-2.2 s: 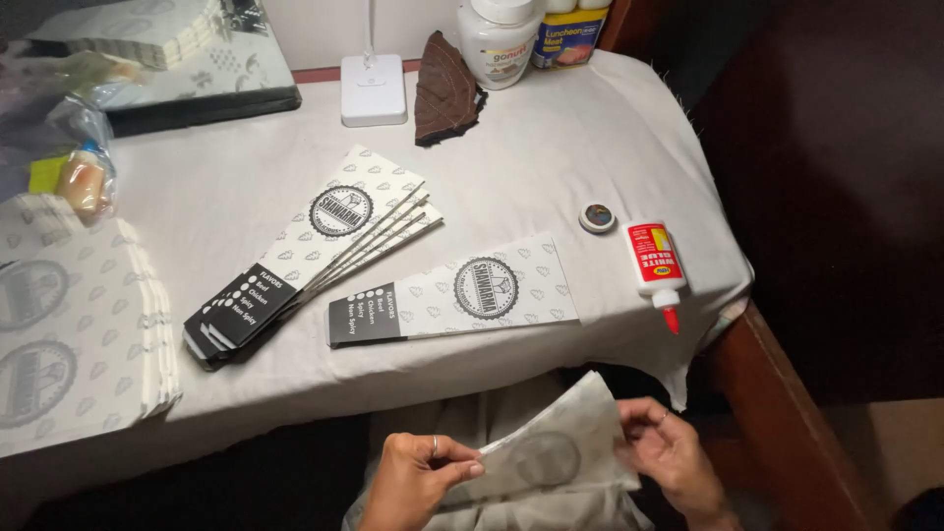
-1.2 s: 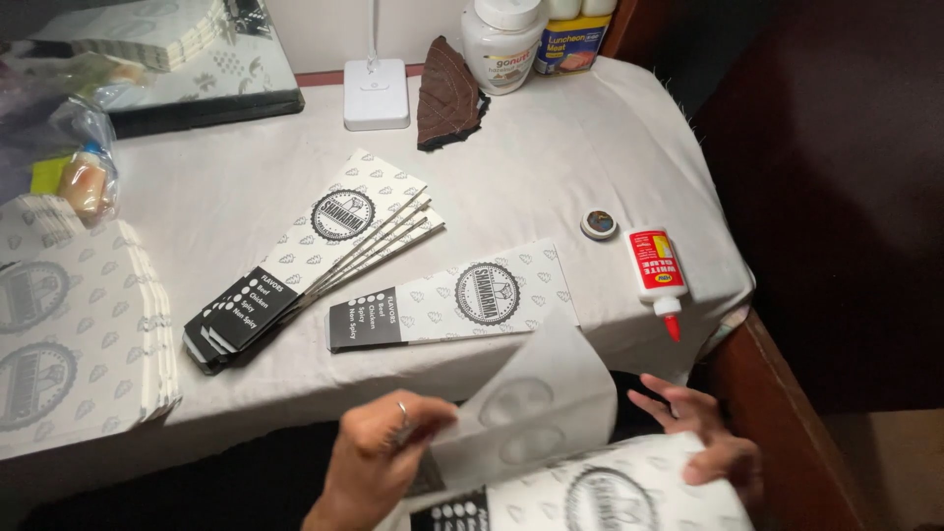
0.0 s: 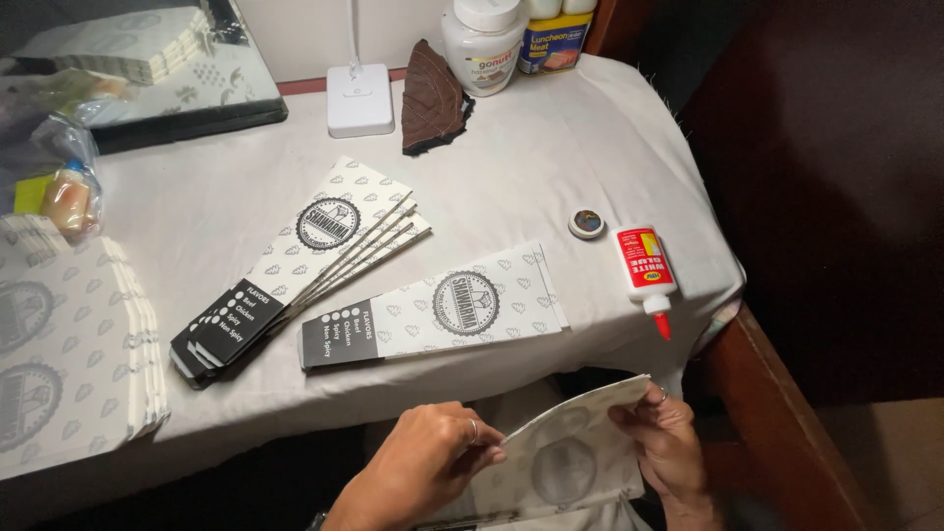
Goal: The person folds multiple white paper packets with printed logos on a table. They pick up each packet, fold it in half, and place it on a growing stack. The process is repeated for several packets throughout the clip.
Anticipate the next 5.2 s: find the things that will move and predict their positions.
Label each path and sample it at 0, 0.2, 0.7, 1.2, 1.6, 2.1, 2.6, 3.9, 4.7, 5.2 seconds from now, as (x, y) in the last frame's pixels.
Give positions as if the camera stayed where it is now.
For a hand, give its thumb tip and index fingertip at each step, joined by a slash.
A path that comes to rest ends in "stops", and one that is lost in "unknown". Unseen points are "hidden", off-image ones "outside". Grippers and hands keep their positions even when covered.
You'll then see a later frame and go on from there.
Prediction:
first bunch of folded printed paper wrappers: (549, 463) (550, 462) (549, 457) (554, 458) (554, 461) (554, 464) (556, 465) (573, 463) (567, 460) (564, 458)
white logo-printed paper wrapper: (435, 313) (435, 313) (435, 313) (435, 313) (435, 313) (435, 313) (435, 313) (447, 295) (472, 302) (481, 308)
left hand: (504, 453)/(503, 448) (504, 455)/(500, 455) (507, 459)/(492, 459) (521, 469)/(500, 467) (524, 475)/(506, 472) (525, 478)/(508, 473) (523, 481)/(511, 476) (445, 340)/(418, 261) (459, 353)/(438, 271) (460, 335)/(457, 280)
right hand: (610, 416)/(613, 396) (611, 418)/(620, 405) (607, 438)/(626, 412) (614, 442)/(621, 422) (619, 439)/(628, 445) (623, 438)/(621, 438) (623, 438)/(621, 438) (675, 437)/(652, 444) (656, 437)/(647, 443) (652, 436)/(642, 439)

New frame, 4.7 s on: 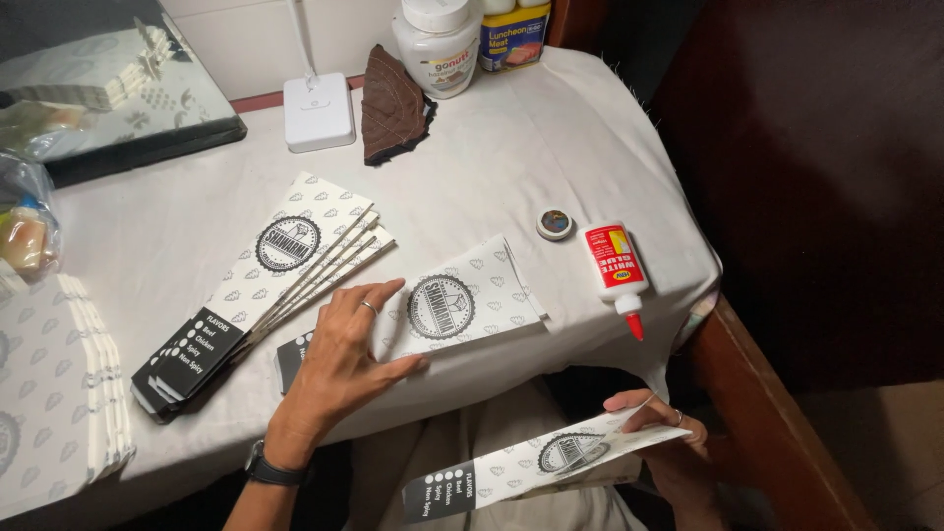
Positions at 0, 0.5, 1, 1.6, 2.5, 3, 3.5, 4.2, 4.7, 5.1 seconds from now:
first bunch of folded printed paper wrappers: (549, 462) (546, 461) (535, 463) (584, 486) (609, 490) (543, 451) (528, 448) (530, 443) (534, 450) (544, 455)
white logo-printed paper wrapper: (413, 319) (461, 337) stops
white logo-printed paper wrapper: hidden hidden hidden (499, 420) (400, 300) (430, 303) stops
left hand: (427, 363)/(400, 281) (429, 344)/(423, 288) (522, 497)/(505, 468) (463, 413)/(447, 417) (370, 264)/(361, 278) (461, 374)/(453, 316) (494, 448)/(494, 428) (498, 452)/(482, 458) (501, 451)/(502, 418) (510, 461)/(494, 429)
right hand: (636, 434)/(629, 440) (632, 433)/(624, 435) (607, 435)/(599, 436) (668, 478)/(645, 474) (718, 461)/(680, 447) (635, 425)/(629, 422) (583, 414)/(590, 404) (595, 430)/(623, 404) (595, 434)/(629, 406) (611, 436)/(624, 419)

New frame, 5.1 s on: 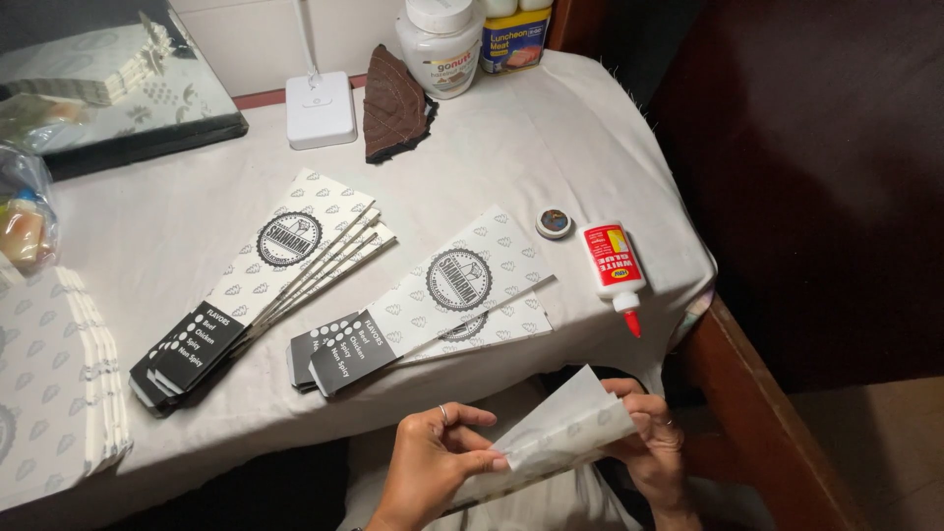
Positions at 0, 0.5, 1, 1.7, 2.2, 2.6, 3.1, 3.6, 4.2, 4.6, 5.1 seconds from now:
first bunch of folded printed paper wrappers: (543, 450) (546, 454) (660, 513) (539, 449) (553, 448) (651, 488) (559, 467) (546, 471) (537, 457) (536, 448) (546, 462)
white logo-printed paper wrapper: (543, 417) (531, 416) (440, 289) (425, 310) (425, 310) (425, 310) (425, 310) hidden hidden hidden hidden
white logo-printed paper wrapper: hidden hidden hidden hidden (547, 410) (421, 292) (399, 280) (419, 290) stops
left hand: (510, 455)/(494, 424) (506, 453)/(494, 445) (413, 260)/(399, 256) (510, 451)/(505, 449) (527, 472)/(493, 469) (398, 276)/(390, 267) (391, 281)/(411, 279) (457, 318)/(438, 310) (506, 447)/(502, 453) (514, 450)/(501, 452) (493, 429)/(483, 432)
right hand: (609, 432)/(621, 415) (625, 440)/(599, 375) (709, 492)/(674, 492) (592, 418)/(610, 411) (627, 404)/(604, 423) (733, 454)/(740, 413) (637, 424)/(627, 433) (611, 425)/(613, 434) (586, 419)/(584, 409) (599, 425)/(621, 392) (613, 466)/(613, 412)

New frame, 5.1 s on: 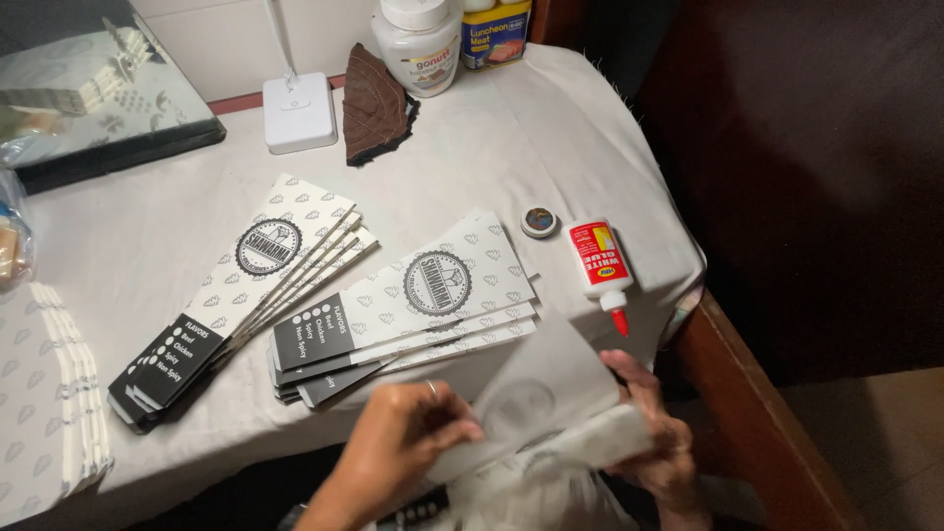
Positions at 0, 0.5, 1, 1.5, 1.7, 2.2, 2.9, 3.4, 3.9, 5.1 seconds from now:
first bunch of folded printed paper wrappers: (538, 465) (604, 495) (544, 450) (548, 458) (547, 458) (586, 460) (531, 437) (529, 447) (523, 450) (411, 291)
white logo-printed paper wrapper: (509, 413) (418, 277) (410, 284) (410, 284) (410, 284) (410, 284) hidden hidden hidden hidden
white logo-printed paper wrapper: hidden hidden hidden hidden (542, 403) (473, 351) (417, 295) (417, 295) (417, 295) hidden
white logo-printed paper wrapper: hidden hidden hidden hidden hidden hidden hidden hidden (536, 397) (431, 246)
left hand: (484, 433)/(474, 436) (397, 258)/(403, 256) (491, 450)/(493, 454) (509, 457)/(496, 458) (505, 459)/(486, 458) (424, 339)/(412, 345) (514, 427)/(481, 405) (499, 447)/(479, 450) (506, 465)/(466, 460) (286, 249)/(300, 255)
right hand: (606, 466)/(605, 412) (709, 471)/(691, 461) (595, 407)/(596, 376) (606, 414)/(618, 381) (605, 428)/(629, 390) (703, 449)/(674, 446) (599, 405)/(603, 397) (592, 408)/(606, 373) (598, 429)/(628, 386) (544, 237)/(545, 243)

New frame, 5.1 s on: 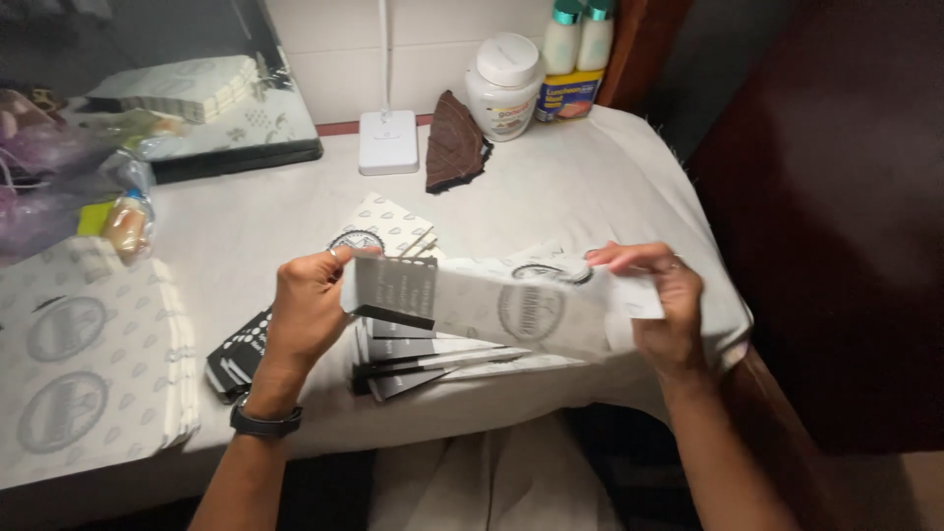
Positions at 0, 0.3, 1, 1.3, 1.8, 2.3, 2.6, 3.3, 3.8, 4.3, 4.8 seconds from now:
first bunch of folded printed paper wrappers: (504, 305) (483, 312) (476, 327) (471, 332) (476, 324) stops
second bunch of folded printed paper wrappers: (348, 254) (348, 254) (348, 254) (348, 254) (348, 254) (348, 254) (325, 285) (361, 289) (487, 381) (524, 396) (533, 401)
left hand: (379, 259)/(388, 266) (340, 250)/(347, 263) (447, 387)/(451, 280) (443, 385)/(448, 292) (470, 355)/(462, 305) (375, 330)/(368, 338) (352, 314)/(316, 274) (341, 309)/(344, 306) (442, 385)/(432, 389) (472, 400)/(459, 400) (476, 403)/(448, 405)
right hand: (613, 275)/(611, 281) (559, 310)/(568, 308) (537, 370)/(465, 272) (538, 371)/(465, 285) (470, 352)/(453, 301) (539, 331)/(542, 276) (531, 339)/(538, 282) (545, 296)/(540, 256) (576, 347)/(595, 305) (600, 386)/(634, 357) (601, 394)/(632, 354)

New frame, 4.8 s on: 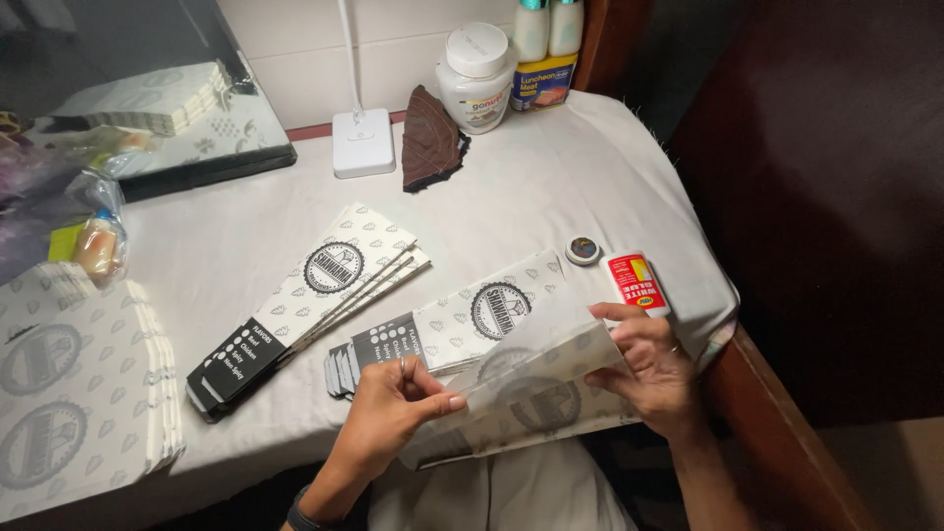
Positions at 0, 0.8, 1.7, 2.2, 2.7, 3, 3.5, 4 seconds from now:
second bunch of folded printed paper wrappers: (519, 395) (552, 421) (577, 492) (654, 500) (551, 453) (552, 452) (579, 481) (551, 462)
white logo-printed paper wrapper: hidden (502, 402) (510, 385) (464, 305) (463, 318) (463, 318) (463, 318) hidden
white logo-printed paper wrapper: hidden hidden hidden hidden hidden hidden (500, 398) (460, 314)
left hand: (466, 400)/(438, 404) (464, 400)/(441, 412) (447, 375)/(453, 361) (438, 298)/(454, 292) (518, 447)/(512, 444) (510, 452)/(495, 453) (455, 377)/(452, 381) (482, 344)/(447, 347)
right hand: (590, 382)/(618, 340) (600, 382)/(635, 350) (697, 487)/(685, 495) (731, 475)/(696, 456) (610, 405)/(612, 389) (612, 422)/(637, 376) (660, 493)/(671, 487) (652, 431)/(634, 435)

